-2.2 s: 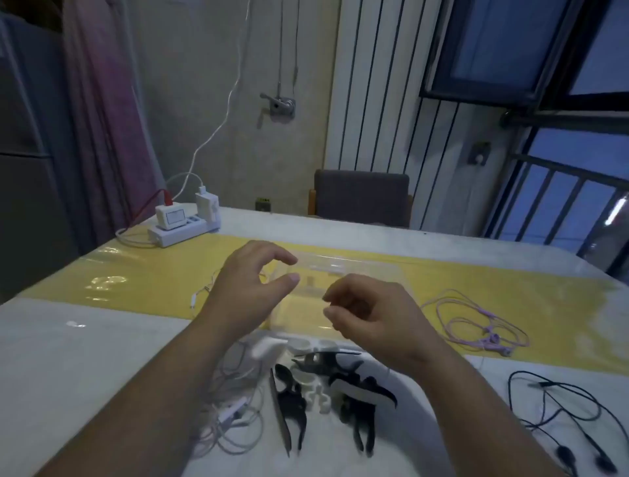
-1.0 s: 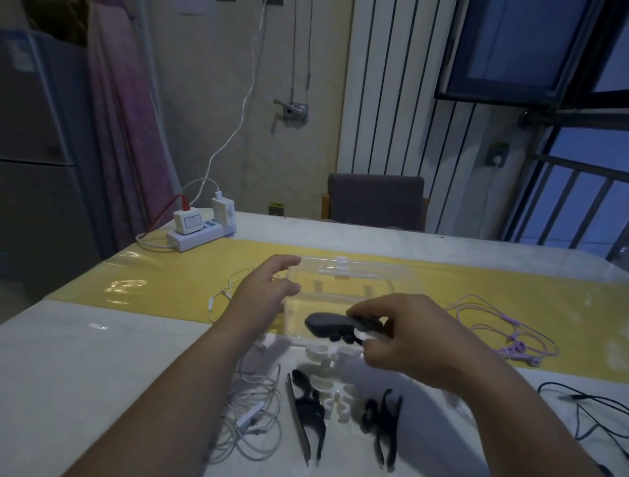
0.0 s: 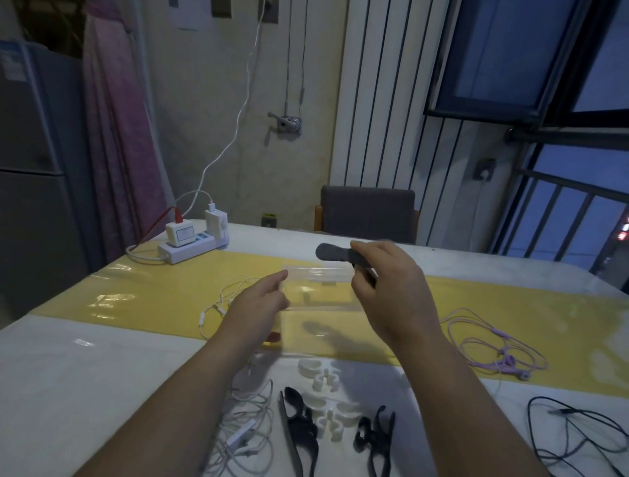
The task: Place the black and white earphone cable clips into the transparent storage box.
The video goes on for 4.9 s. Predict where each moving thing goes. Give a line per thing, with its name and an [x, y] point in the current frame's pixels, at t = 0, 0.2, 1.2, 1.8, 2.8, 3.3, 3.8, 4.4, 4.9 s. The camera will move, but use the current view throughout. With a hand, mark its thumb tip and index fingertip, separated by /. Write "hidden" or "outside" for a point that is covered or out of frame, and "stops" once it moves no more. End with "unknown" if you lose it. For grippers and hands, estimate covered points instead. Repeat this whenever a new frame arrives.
bunch of black cable clips: [344, 256] [327, 282] [320, 324] [306, 340] stops
bunch of white cable clips: [328, 399] [328, 399] [328, 399] [328, 399] [321, 392] [322, 397] [324, 361] [347, 287] [316, 325]
right hand: [361, 264]/[351, 241] [350, 277]/[322, 264] [335, 290]/[321, 277] [334, 280]/[324, 269] [330, 443]/[300, 353] [325, 413]/[301, 366] [332, 363]/[308, 339] [353, 289]/[359, 270] [340, 287]/[342, 289]

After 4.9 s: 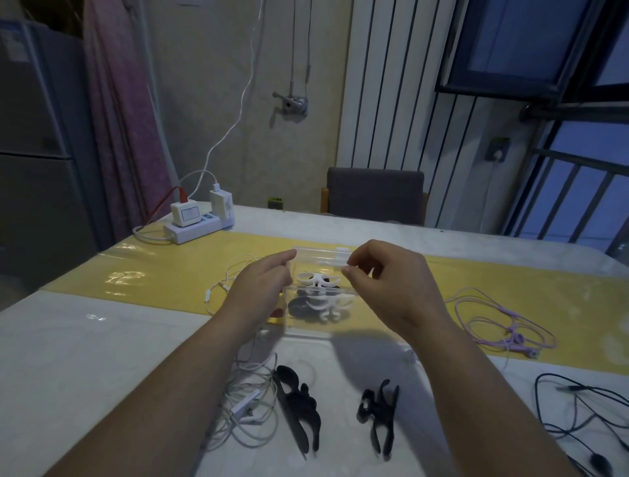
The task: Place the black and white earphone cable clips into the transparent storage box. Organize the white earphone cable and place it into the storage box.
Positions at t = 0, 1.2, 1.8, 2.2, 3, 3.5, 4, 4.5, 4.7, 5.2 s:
black cable clip: [299, 406] [299, 406] [296, 391] [310, 380] [341, 253] [336, 325] stops
black cable clip: [379, 414] [335, 396] [339, 397] [362, 394] [352, 260] [372, 316] stops
white wired earphones: [485, 396] [485, 396] [485, 396] [485, 396] [485, 396] [485, 396] [485, 396] [485, 396] [485, 396] [456, 347]
left hand: [284, 272]/[302, 245] [284, 271]/[300, 245] [283, 272]/[300, 245] [284, 271]/[300, 245] [284, 272]/[302, 246] [281, 270]/[302, 246] [286, 269]/[303, 260] [396, 325]/[405, 321] [418, 346]/[401, 336] [393, 297]/[387, 307]
right hand: [345, 262]/[346, 264] [284, 365]/[298, 352] [286, 366]/[304, 359] [302, 386]/[314, 360] [333, 265]/[336, 226] [329, 257]/[320, 254] [352, 263]/[348, 270] [431, 281]/[427, 290] [448, 334]/[448, 341] [423, 332]/[420, 330]

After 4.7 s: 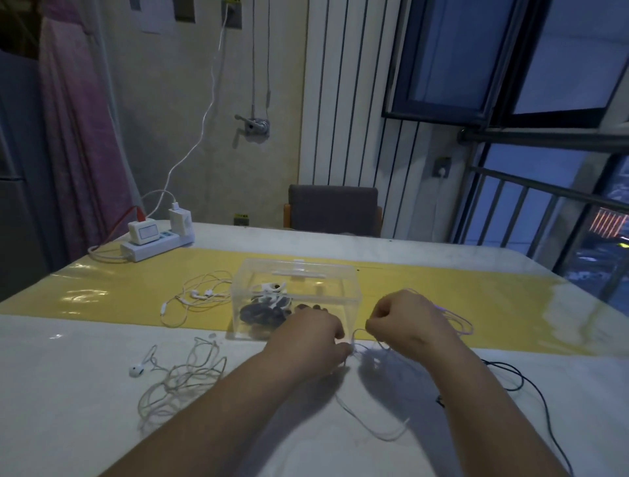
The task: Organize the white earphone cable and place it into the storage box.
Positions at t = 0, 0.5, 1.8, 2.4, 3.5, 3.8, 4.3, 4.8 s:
white wired earphones: [371, 379] [348, 325] [282, 279] [288, 265] [300, 259] [289, 259] [282, 264] [292, 280]
left hand: [351, 338]/[340, 332] [326, 296]/[321, 305] [224, 243]/[241, 241] [224, 255]/[234, 267] [284, 271]/[277, 283] [248, 246]/[251, 259] [223, 236]/[227, 247] [250, 251]/[264, 266]
right hand: [373, 325]/[375, 332] [351, 325]/[348, 322] [315, 303]/[323, 306] [334, 279]/[321, 284] [334, 267]/[336, 271] [338, 288]/[317, 280] [340, 284]/[327, 284] [321, 299]/[321, 293]

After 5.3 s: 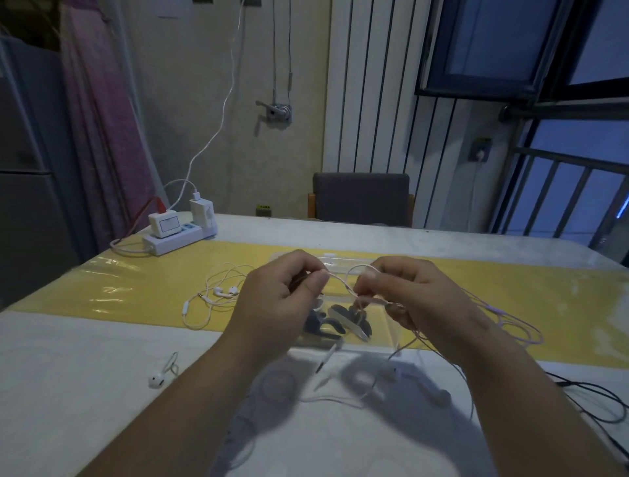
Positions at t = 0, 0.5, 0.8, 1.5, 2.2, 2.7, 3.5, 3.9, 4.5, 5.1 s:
white wired earphones: [349, 290] [343, 290] [330, 307] [386, 309] [369, 289] [346, 282] [338, 283] [332, 261] [352, 318] [354, 290]
left hand: [323, 272]/[327, 281] [291, 246]/[298, 259] [271, 238]/[282, 251] [339, 312]/[335, 332] [333, 281]/[343, 299] [271, 240]/[281, 255] [300, 243]/[303, 249] [241, 246]/[253, 252] [276, 279]/[302, 234] [337, 280]/[338, 303]
right hand: [356, 280]/[360, 298] [358, 287]/[353, 305] [351, 341]/[345, 342] [390, 259]/[371, 260] [394, 260]/[378, 264] [381, 276]/[371, 289] [324, 316]/[325, 318] [378, 266]/[372, 289] [355, 309]/[368, 333] [358, 290]/[359, 311]

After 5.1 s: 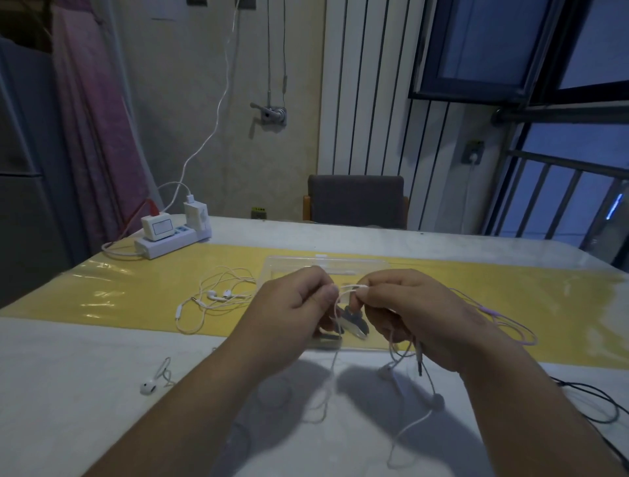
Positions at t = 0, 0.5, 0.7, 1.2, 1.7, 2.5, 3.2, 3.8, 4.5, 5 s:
white wired earphones: [349, 293] [350, 285] [357, 282] [322, 259] [321, 270] [323, 262] [323, 275] [323, 273] [332, 297] [340, 292]
left hand: [332, 283]/[333, 306] [345, 282]/[332, 276] [319, 270]/[320, 283] [223, 244]/[239, 243] [213, 241]/[227, 244] [201, 242]/[214, 240] [197, 240]/[208, 241] [201, 239]/[215, 244] [258, 262]/[267, 246] [297, 291]/[305, 258]
right hand: [353, 293]/[354, 314] [357, 288]/[352, 309] [364, 290]/[368, 314] [399, 288]/[397, 295] [389, 291]/[395, 285] [394, 273]/[378, 275] [404, 292]/[406, 288] [387, 297]/[395, 292] [385, 255]/[387, 286] [388, 250]/[388, 283]

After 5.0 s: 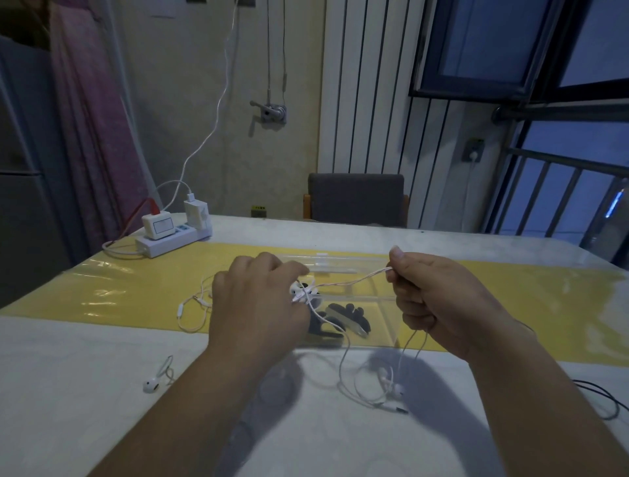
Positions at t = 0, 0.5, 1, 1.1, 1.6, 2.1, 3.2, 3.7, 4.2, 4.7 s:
white wired earphones: [342, 290] [335, 277] [330, 267] [332, 263] [330, 260] [371, 273] [383, 271] [361, 242] [338, 252] [325, 272]
left hand: [299, 290]/[306, 257] [296, 268]/[298, 276] [280, 248]/[281, 256] [280, 247]/[281, 256] [285, 235]/[282, 266] [348, 297]/[335, 310] [335, 292]/[346, 291] [329, 283]/[335, 274] [310, 258]/[313, 256] [313, 262]/[313, 257]
right hand: [390, 249]/[390, 281] [364, 243]/[335, 292] [372, 273]/[369, 292] [379, 256]/[379, 285] [380, 261]/[394, 301] [414, 261]/[425, 268] [441, 258]/[451, 261] [403, 261]/[404, 270] [362, 250]/[343, 289] [305, 324]/[310, 319]

